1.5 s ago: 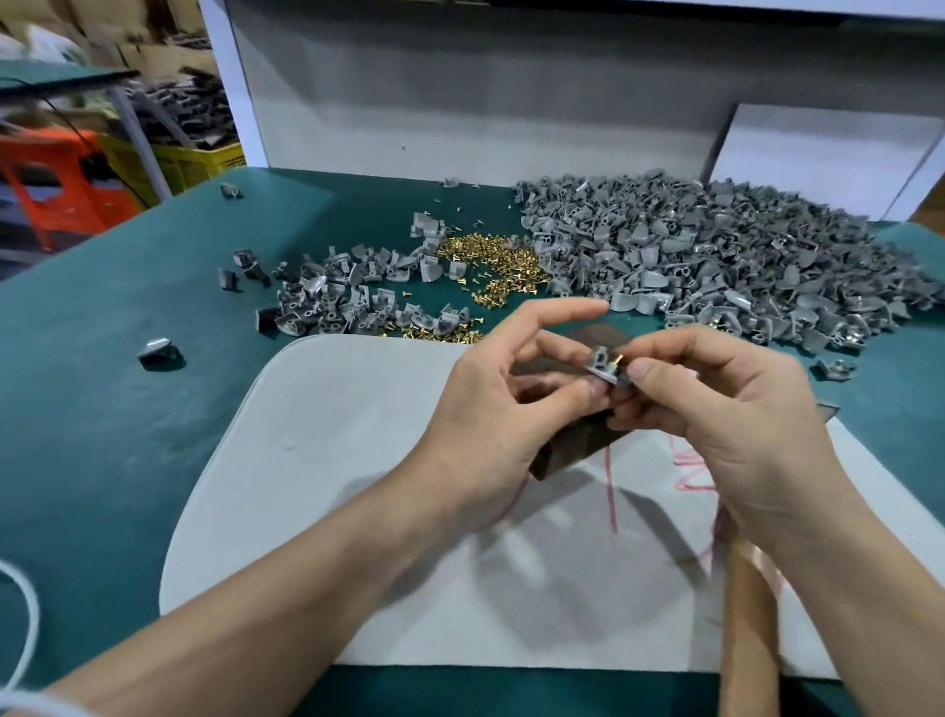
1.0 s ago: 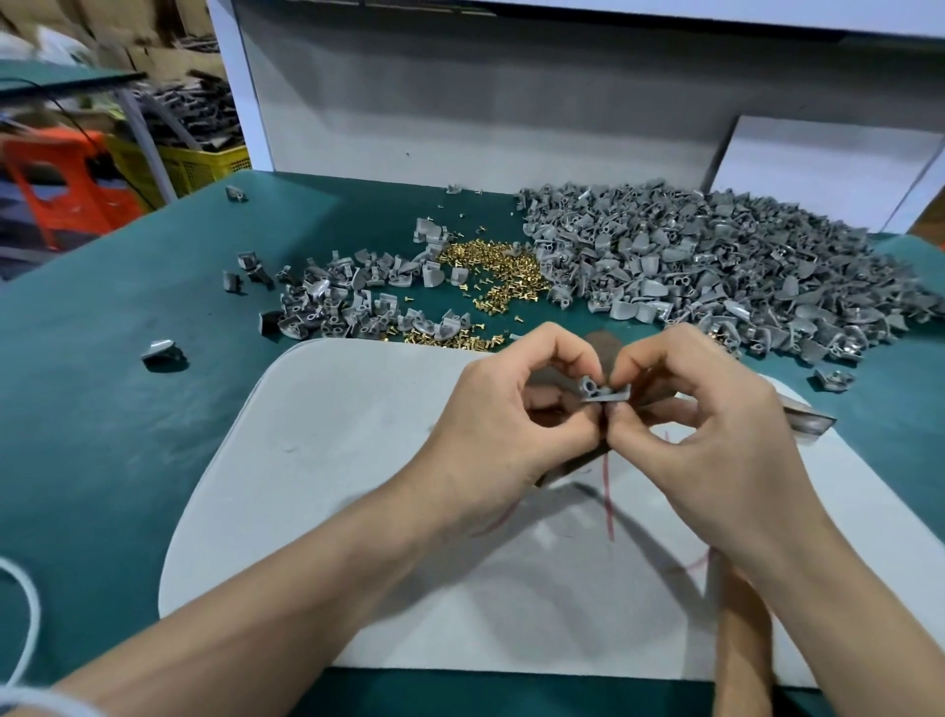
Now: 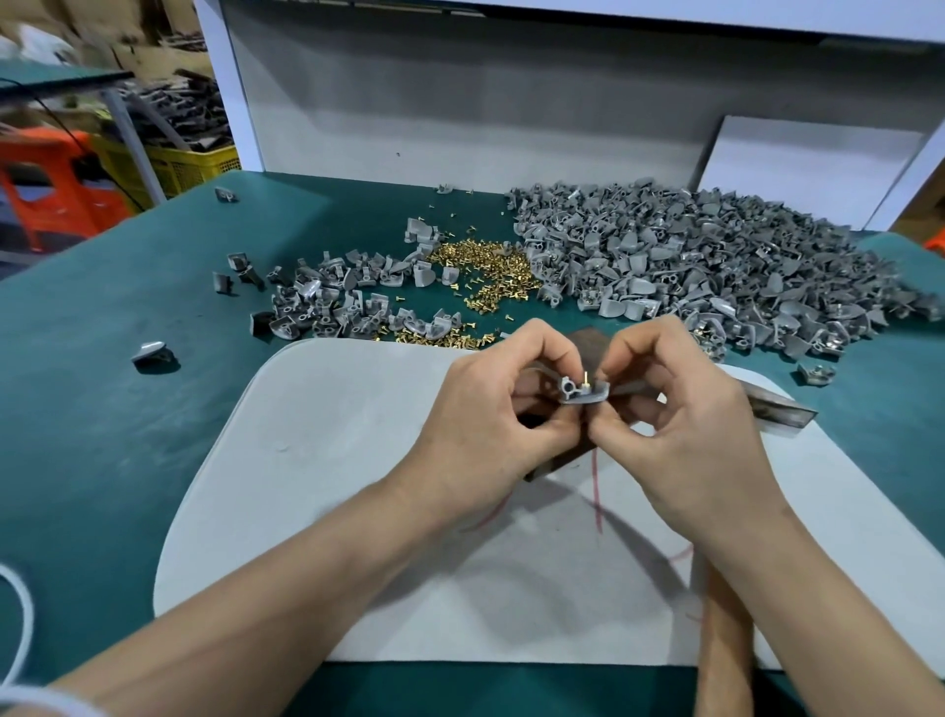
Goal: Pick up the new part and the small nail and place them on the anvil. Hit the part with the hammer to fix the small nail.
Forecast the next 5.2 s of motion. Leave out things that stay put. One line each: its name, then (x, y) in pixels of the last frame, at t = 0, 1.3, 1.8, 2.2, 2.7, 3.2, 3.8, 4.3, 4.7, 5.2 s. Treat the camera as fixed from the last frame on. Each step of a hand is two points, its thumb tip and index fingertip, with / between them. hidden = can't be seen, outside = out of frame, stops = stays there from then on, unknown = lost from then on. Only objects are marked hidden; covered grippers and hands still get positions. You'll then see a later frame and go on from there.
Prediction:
wooden-handled hammer: (723, 594) (723, 594) (723, 594) (723, 594) (723, 594) (733, 538) (855, 569) (780, 536) (830, 527) (829, 539)
small gray plastic part: (580, 392) (563, 390) (562, 393) (573, 376) (574, 372) (552, 374) (564, 381) stops
small brass nail: (585, 380) (568, 384) (568, 387) (585, 369) (585, 366) (562, 369) (569, 377) stops
left hand: (575, 411)/(571, 383) (577, 407)/(560, 383) (574, 407)/(558, 386) (566, 390)/(572, 358) (570, 382)/(586, 344) (550, 377)/(548, 345) (546, 377)/(553, 374) stops
right hand: (588, 406)/(603, 370) (576, 400)/(567, 379) (570, 408)/(563, 389) (571, 400)/(601, 342) (571, 394)/(574, 360) (669, 407)/(729, 398) (668, 324)/(654, 380) (605, 320)/(627, 365) (624, 276)/(639, 300) unknown

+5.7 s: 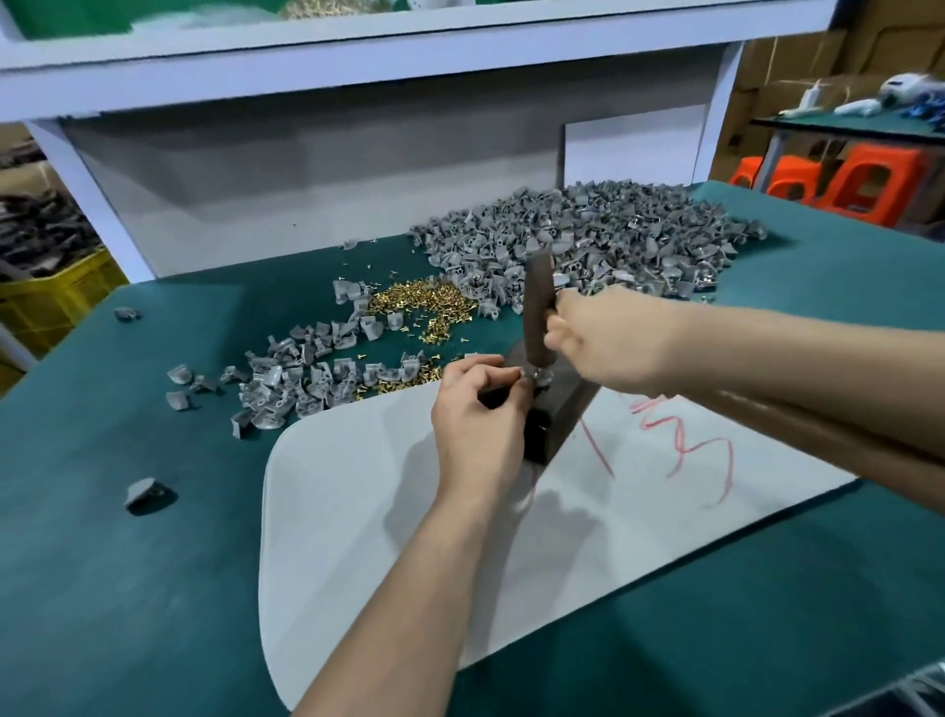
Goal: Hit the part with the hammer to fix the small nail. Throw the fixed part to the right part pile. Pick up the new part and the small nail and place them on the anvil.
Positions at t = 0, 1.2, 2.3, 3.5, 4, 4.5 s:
wooden-handled hammer: (768, 418) (694, 482) (665, 465) (718, 492) stops
small gray plastic part: (539, 377) (583, 378) hidden hidden hidden hidden
small gray plastic part: hidden hidden hidden (556, 359) (557, 380) (565, 367)
left hand: (529, 380)/(534, 376) (572, 383)/(568, 383) (410, 343)/(403, 337) (539, 347)/(550, 341) (551, 359)/(561, 352) (497, 344)/(506, 339)
right hand: (550, 313)/(567, 332) (653, 336)/(681, 374) (652, 332)/(653, 360) (569, 357)/(551, 331) (555, 374)/(558, 361) (571, 367)/(578, 338)

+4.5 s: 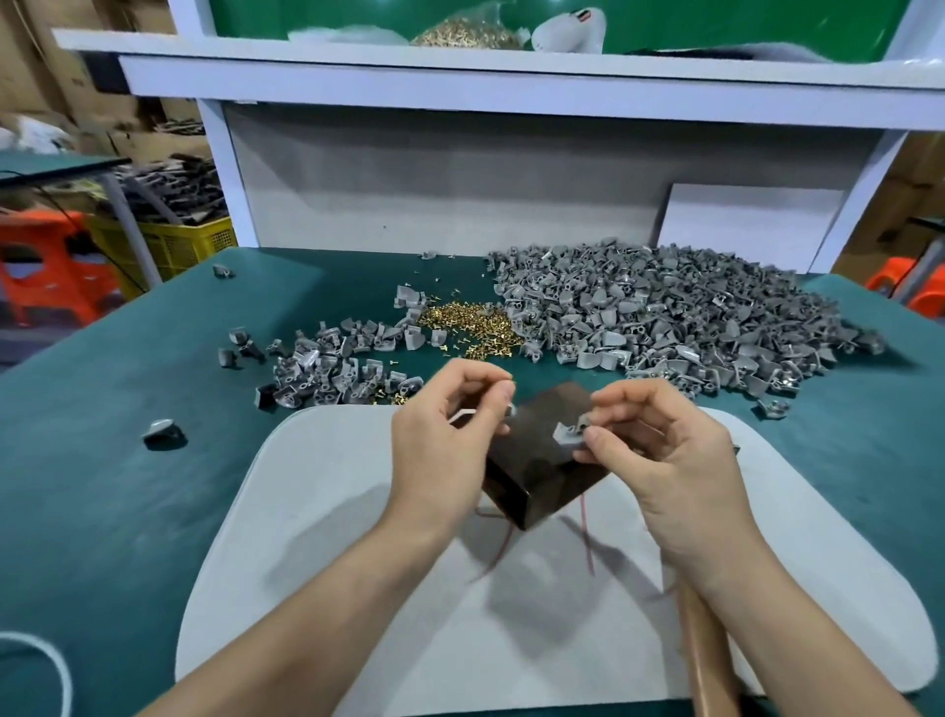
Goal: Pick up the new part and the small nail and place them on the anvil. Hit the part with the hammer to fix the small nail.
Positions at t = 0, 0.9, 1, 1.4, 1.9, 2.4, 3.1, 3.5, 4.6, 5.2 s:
wooden-handled hammer: (700, 621) (700, 621) (700, 621) (700, 621) (700, 621) (700, 621) (700, 621) (700, 621) (700, 621) (698, 590)
small gray plastic part: (570, 433) (556, 446) (552, 448) (548, 445) (563, 436) (566, 439) (563, 439) (560, 440) stops
small brass nail: (511, 409) hidden hidden hidden (573, 437) stops
left hand: (507, 389)/(515, 386) (555, 427)/(561, 429) (553, 428)/(562, 430) (522, 423)/(549, 415) (557, 444)/(568, 437) (570, 457)/(573, 413) (577, 460)/(573, 419) (578, 460)/(572, 427) (590, 462)/(580, 434) (572, 457)/(561, 431)
right hand: (579, 435)/(591, 407) (553, 441)/(555, 420) (551, 441)/(552, 422) (564, 441)/(563, 437) (573, 442)/(575, 440) (570, 445)/(575, 449) (569, 444)/(570, 446) (569, 446)/(572, 450) (566, 450)/(566, 453) (663, 432)/(674, 457)

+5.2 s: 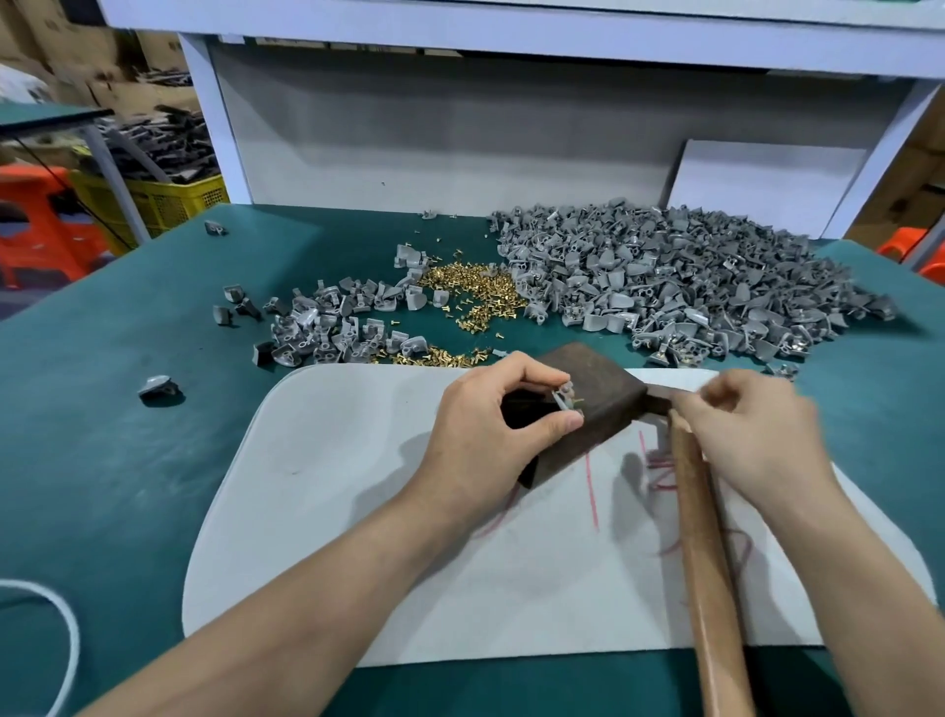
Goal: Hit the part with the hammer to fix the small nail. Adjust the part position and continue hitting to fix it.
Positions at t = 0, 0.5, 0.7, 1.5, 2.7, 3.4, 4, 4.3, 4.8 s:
wooden-handled hammer: (703, 547) (863, 581) (827, 591) (704, 628) stops
small gray plastic part: (564, 396) (557, 397) (544, 376) (554, 371) (559, 373) stops
small brass nail: (577, 401) (565, 398) (550, 371) hidden (568, 379) hidden hidden hidden (574, 372)
left hand: (581, 415)/(571, 388) (547, 386)/(556, 377) (533, 369)/(540, 371) (563, 389)/(567, 346) (558, 395)/(560, 334) (564, 399)/(568, 334) (560, 398)/(569, 352) (563, 389)/(567, 340) (573, 399)/(567, 355)
right hand: (672, 393)/(682, 418) (696, 438)/(711, 450) (687, 405)/(695, 421) (565, 370)/(561, 357) (566, 383)/(563, 380) (573, 388)/(576, 386) (575, 381)/(575, 383) (568, 371)/(567, 368) (569, 376)/(574, 377)

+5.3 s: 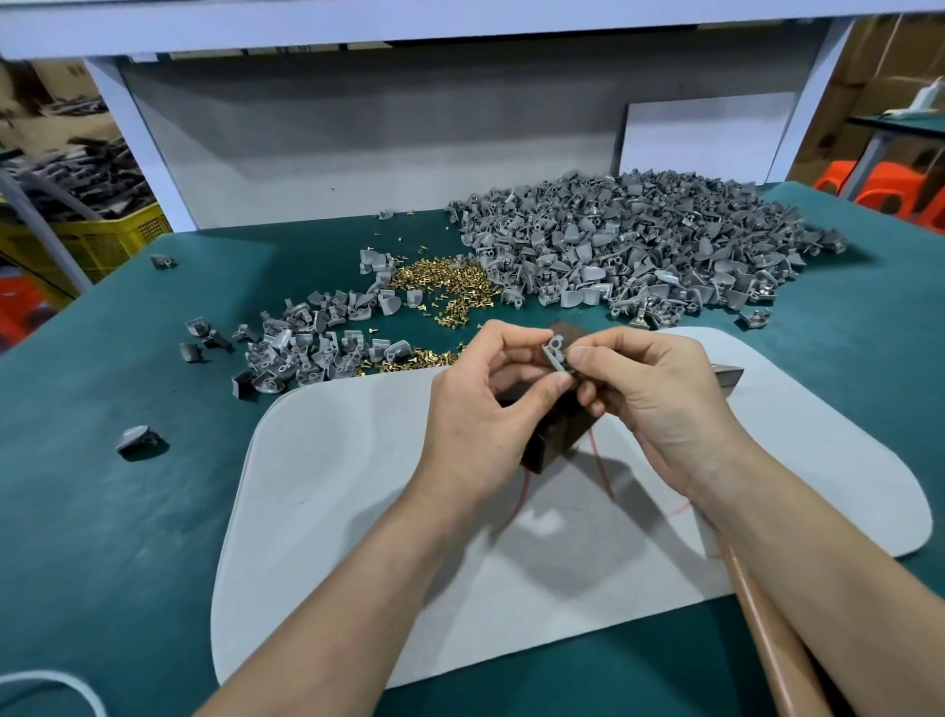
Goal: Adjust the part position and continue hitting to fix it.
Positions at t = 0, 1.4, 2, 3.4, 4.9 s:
wooden-handled hammer: (746, 582) (746, 582) (740, 537) (762, 493) (779, 496)
small gray plastic part: (555, 353) (554, 356) (519, 362) (530, 371) (539, 372)
small brass nail: (567, 355) hidden (529, 365) stops
left hand: (571, 381)/(561, 344) (567, 384)/(559, 349) (522, 364)/(522, 357) (514, 375)/(517, 372) (527, 368)/(528, 380)
right hand: (563, 356)/(566, 363) (560, 355)/(563, 368) (651, 397)/(693, 405) (549, 301)/(590, 352) (692, 296)/(702, 325)

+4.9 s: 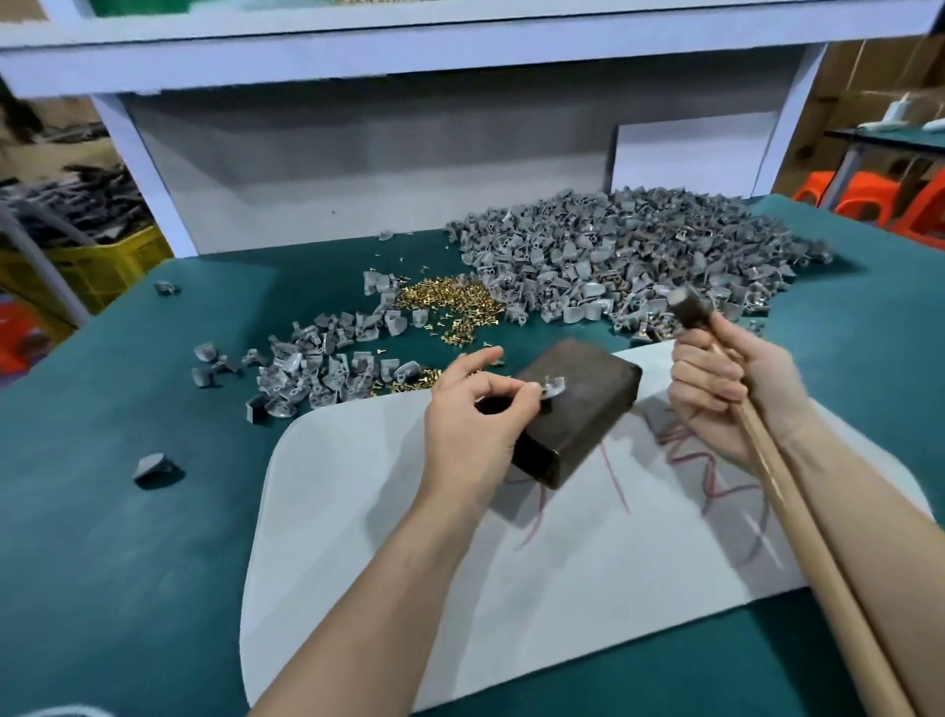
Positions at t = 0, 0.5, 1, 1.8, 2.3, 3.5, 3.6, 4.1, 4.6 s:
wooden-handled hammer: (790, 503) (773, 496) (771, 497) (763, 496) (759, 521) (781, 617) stops
small gray plastic part: (551, 389) (554, 391) (539, 379) (560, 382) (567, 387) (551, 386) (552, 388) (554, 385) (556, 370)
small brass nail: (548, 381) (551, 383) (549, 382) (560, 387) (570, 387) hidden hidden hidden hidden
left hand: (538, 385)/(540, 396) (537, 388)/(540, 397) (537, 394)/(544, 385) (546, 388)/(557, 373) (560, 388)/(564, 382) (543, 382)/(550, 378) (542, 383)/(551, 376) (553, 388)/(561, 348) (563, 388)/(560, 349)
right hand: (694, 311)/(706, 339) (683, 322)/(689, 350) (684, 324)/(687, 351) (670, 327)/(677, 355) (685, 339)/(709, 354) (559, 386)/(555, 387) (558, 385)/(552, 387) (560, 387)/(563, 389) (569, 366)/(576, 371)

